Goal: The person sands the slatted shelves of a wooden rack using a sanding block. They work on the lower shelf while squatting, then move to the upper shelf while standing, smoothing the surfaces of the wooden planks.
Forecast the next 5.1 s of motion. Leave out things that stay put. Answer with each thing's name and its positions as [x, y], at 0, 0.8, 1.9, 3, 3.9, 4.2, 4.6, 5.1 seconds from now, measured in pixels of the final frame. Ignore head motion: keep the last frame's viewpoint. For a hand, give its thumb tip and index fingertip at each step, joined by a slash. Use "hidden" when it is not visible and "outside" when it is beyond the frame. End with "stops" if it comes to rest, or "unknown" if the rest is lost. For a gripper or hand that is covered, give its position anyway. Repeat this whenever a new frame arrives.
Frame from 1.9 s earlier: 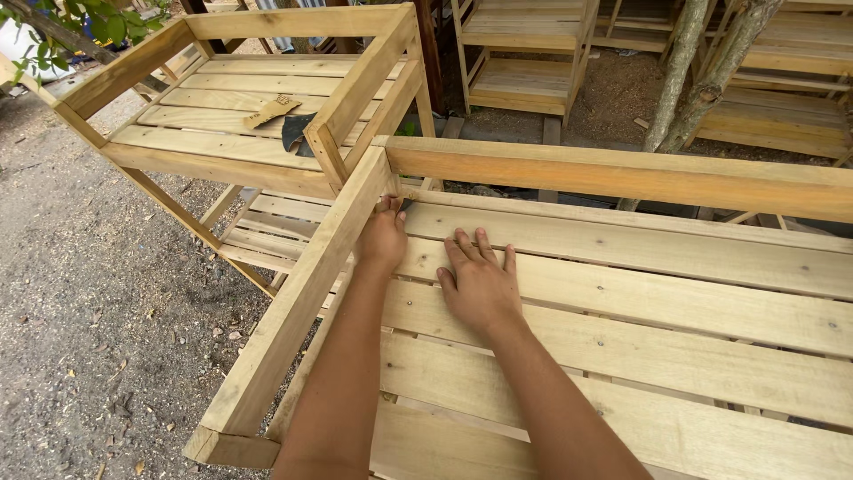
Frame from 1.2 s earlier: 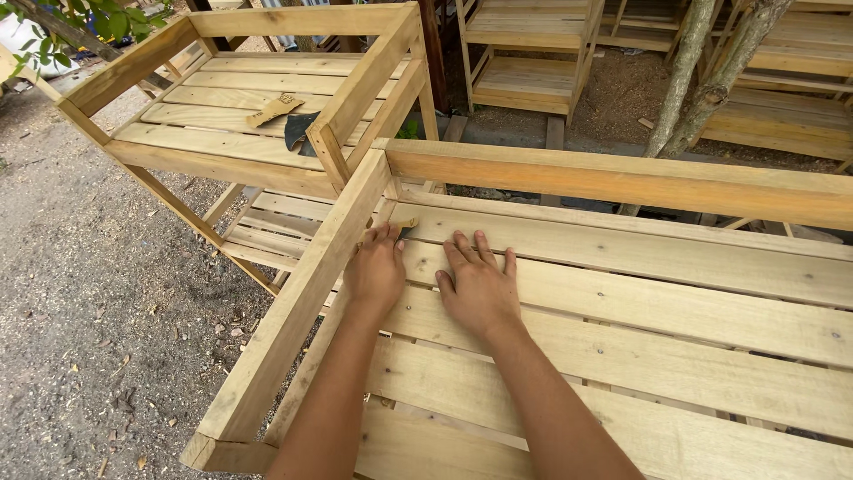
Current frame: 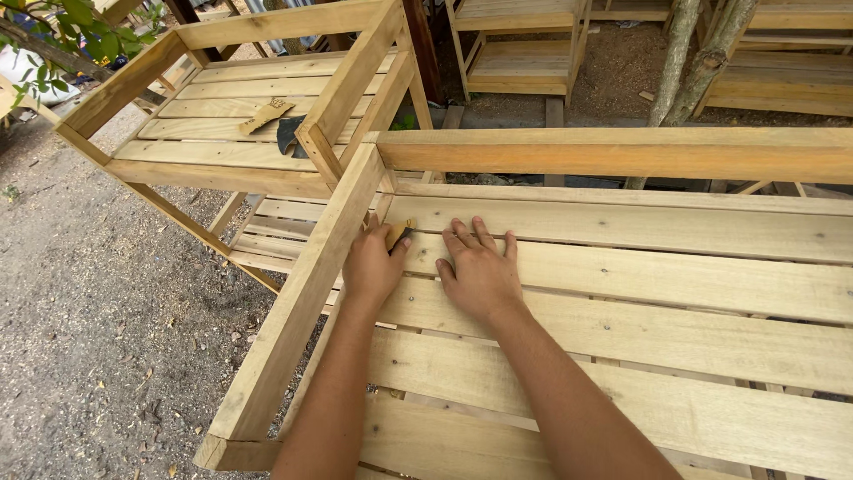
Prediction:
tan and black sandpaper piece: [397, 233] [363, 248] [377, 233] [353, 317] [278, 304] [309, 271] [353, 296] [461, 295]
left hand: [403, 238]/[389, 225] [398, 256]/[392, 236] [407, 236]/[394, 219] [378, 328]/[369, 305] [327, 303]/[333, 299] [319, 299]/[322, 296] [337, 289]/[342, 290] [489, 330]/[486, 301]
right hand: [443, 262]/[450, 232] [418, 263]/[427, 232] [537, 244]/[539, 219] [507, 244]/[499, 231] [386, 295]/[369, 278] [387, 292]/[370, 277] [384, 288]/[367, 274] [494, 223]/[483, 206]

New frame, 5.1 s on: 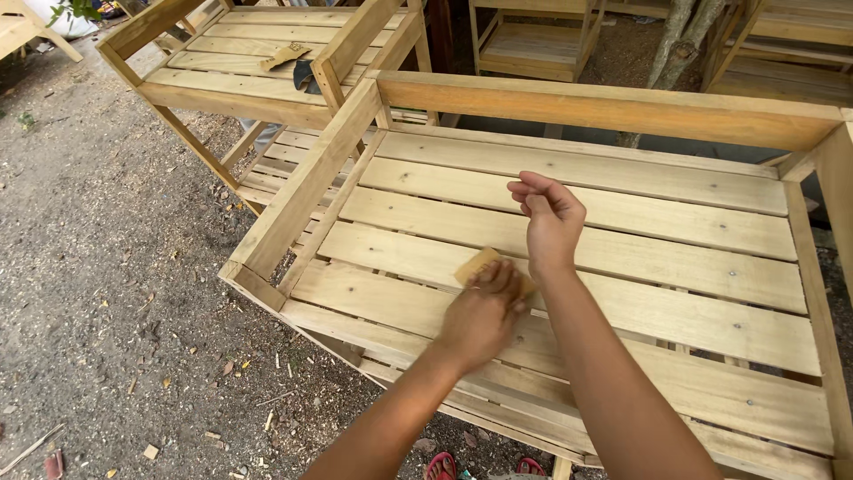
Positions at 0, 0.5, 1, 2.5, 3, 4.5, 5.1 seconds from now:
tan and black sandpaper piece: [485, 268] [478, 280] [722, 257] [621, 348] [676, 328] [618, 295] [620, 310]
left hand: [512, 307]/[511, 277] [518, 300]/[517, 274] [586, 231]/[573, 234] [535, 277]/[525, 245] [531, 282]/[523, 248] [521, 234]/[529, 223] [547, 245]/[550, 222]
right hand: [531, 195]/[521, 177] [650, 251]/[638, 229] [721, 285]/[727, 267] [619, 366]/[622, 325] [669, 349]/[692, 319] [580, 306]/[586, 277] [594, 326]/[601, 296]

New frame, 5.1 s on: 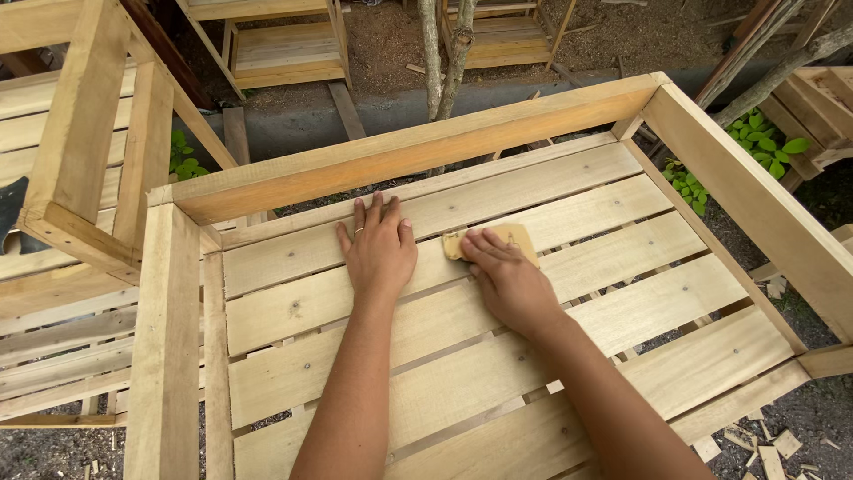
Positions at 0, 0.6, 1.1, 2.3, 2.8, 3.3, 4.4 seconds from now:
tan and black sandpaper piece: [490, 243] [494, 246] [461, 268] [476, 256] [461, 244] [394, 231] [346, 221]
left hand: [405, 221]/[394, 200] [404, 224]/[390, 203] [402, 226]/[387, 206] [397, 226]/[384, 204] [369, 218]/[369, 201] [320, 214]/[334, 199] [268, 236]/[277, 219]
right hand: [480, 267]/[470, 240] [474, 266]/[468, 238] [451, 289]/[442, 260] [461, 279]/[456, 252] [445, 265]/[442, 238] [367, 270]/[354, 242] [311, 254]/[300, 224]

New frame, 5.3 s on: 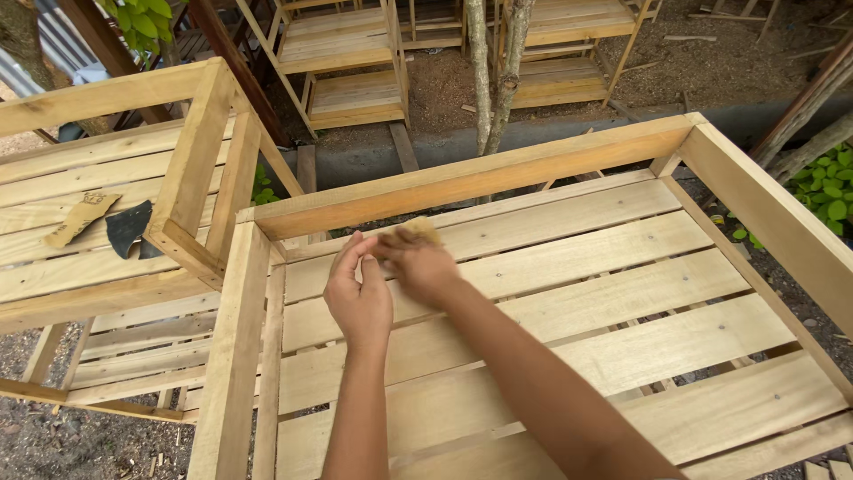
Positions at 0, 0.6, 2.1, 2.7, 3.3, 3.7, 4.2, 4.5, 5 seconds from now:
tan and black sandpaper piece: [413, 232] [623, 214] [693, 288] [646, 300] [636, 310] [682, 303] [721, 284] [732, 303] [727, 285]
left hand: [367, 256]/[374, 241] [536, 233]/[545, 217] [580, 259]/[578, 246] [577, 258]/[576, 252] [574, 254]/[574, 250] [571, 257]/[569, 254] [577, 272]/[572, 257] [579, 281]/[574, 260] [576, 280]/[570, 260]
right hand: [395, 262]/[381, 243] [621, 227]/[620, 202] [647, 316]/[653, 287] [634, 331]/[629, 298] [653, 340]/[649, 304] [697, 325]/[703, 294] [725, 313]/[733, 292] [731, 324]/[739, 299] [730, 322]/[738, 300]

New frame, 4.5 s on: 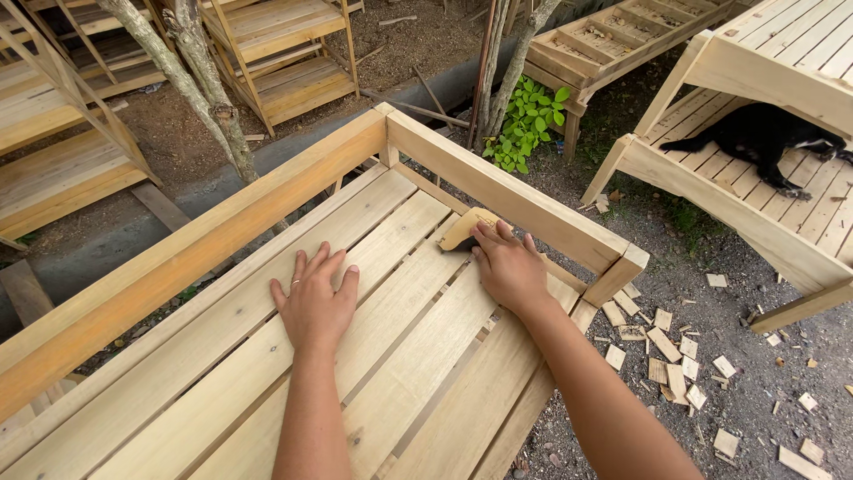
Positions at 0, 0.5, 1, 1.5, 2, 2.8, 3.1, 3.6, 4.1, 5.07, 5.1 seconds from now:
tan and black sandpaper piece: [469, 228] [460, 216] [467, 232] [479, 232] [515, 244] [485, 332] [503, 350] [535, 339] [518, 312] [453, 291] [453, 284]
left hand: [353, 272]/[344, 254] [351, 272]/[341, 256] [350, 273]/[341, 256] [350, 274]/[343, 257] [350, 272]/[343, 255] [456, 283]/[456, 272] [456, 289]/[452, 272] [451, 292]/[444, 271] [479, 320]/[461, 284] [492, 306]/[483, 280] [490, 301]/[482, 276]
right hand: [474, 245]/[473, 222] [474, 243]/[473, 223] [474, 248]/[471, 225] [484, 256]/[482, 237] [515, 278]/[516, 259] [511, 366]/[501, 329] [525, 386]/[514, 350] [542, 378]/[528, 347] [525, 339]/[511, 315] [537, 283]/[522, 269] [542, 279]/[524, 269]

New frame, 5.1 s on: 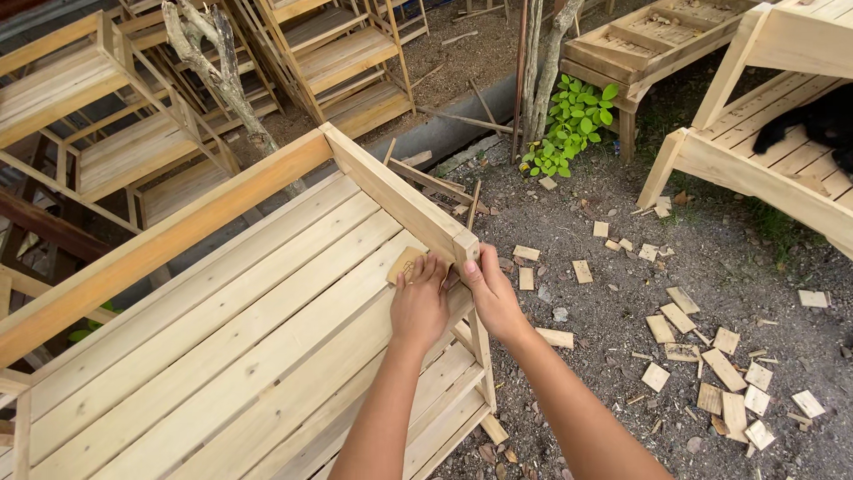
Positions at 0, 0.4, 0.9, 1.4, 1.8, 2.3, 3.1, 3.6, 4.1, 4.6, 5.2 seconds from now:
tan and black sandpaper piece: [409, 267] [404, 291] [357, 292] [346, 230] [440, 198] [390, 274] [396, 277] [361, 241] [332, 227] [392, 157] [445, 94]
left hand: [443, 284]/[441, 260] [436, 314]/[435, 287] [366, 305]/[357, 302] [356, 233]/[367, 250] [430, 195]/[424, 201] [465, 276]/[456, 249] [438, 277]/[412, 268] [420, 261]/[387, 266] [367, 249]/[340, 261] [376, 239]/[356, 244] [432, 115]/[410, 107]
right hand: [472, 259]/[467, 252] [469, 265]/[466, 263] [459, 242]/[446, 242] [451, 230]/[440, 234] [449, 208]/[439, 167] [400, 303]/[386, 299] [411, 298]/[390, 296] [372, 260]/[359, 258] [343, 236]/[331, 232] [405, 264]/[390, 265] [456, 102]/[456, 101]

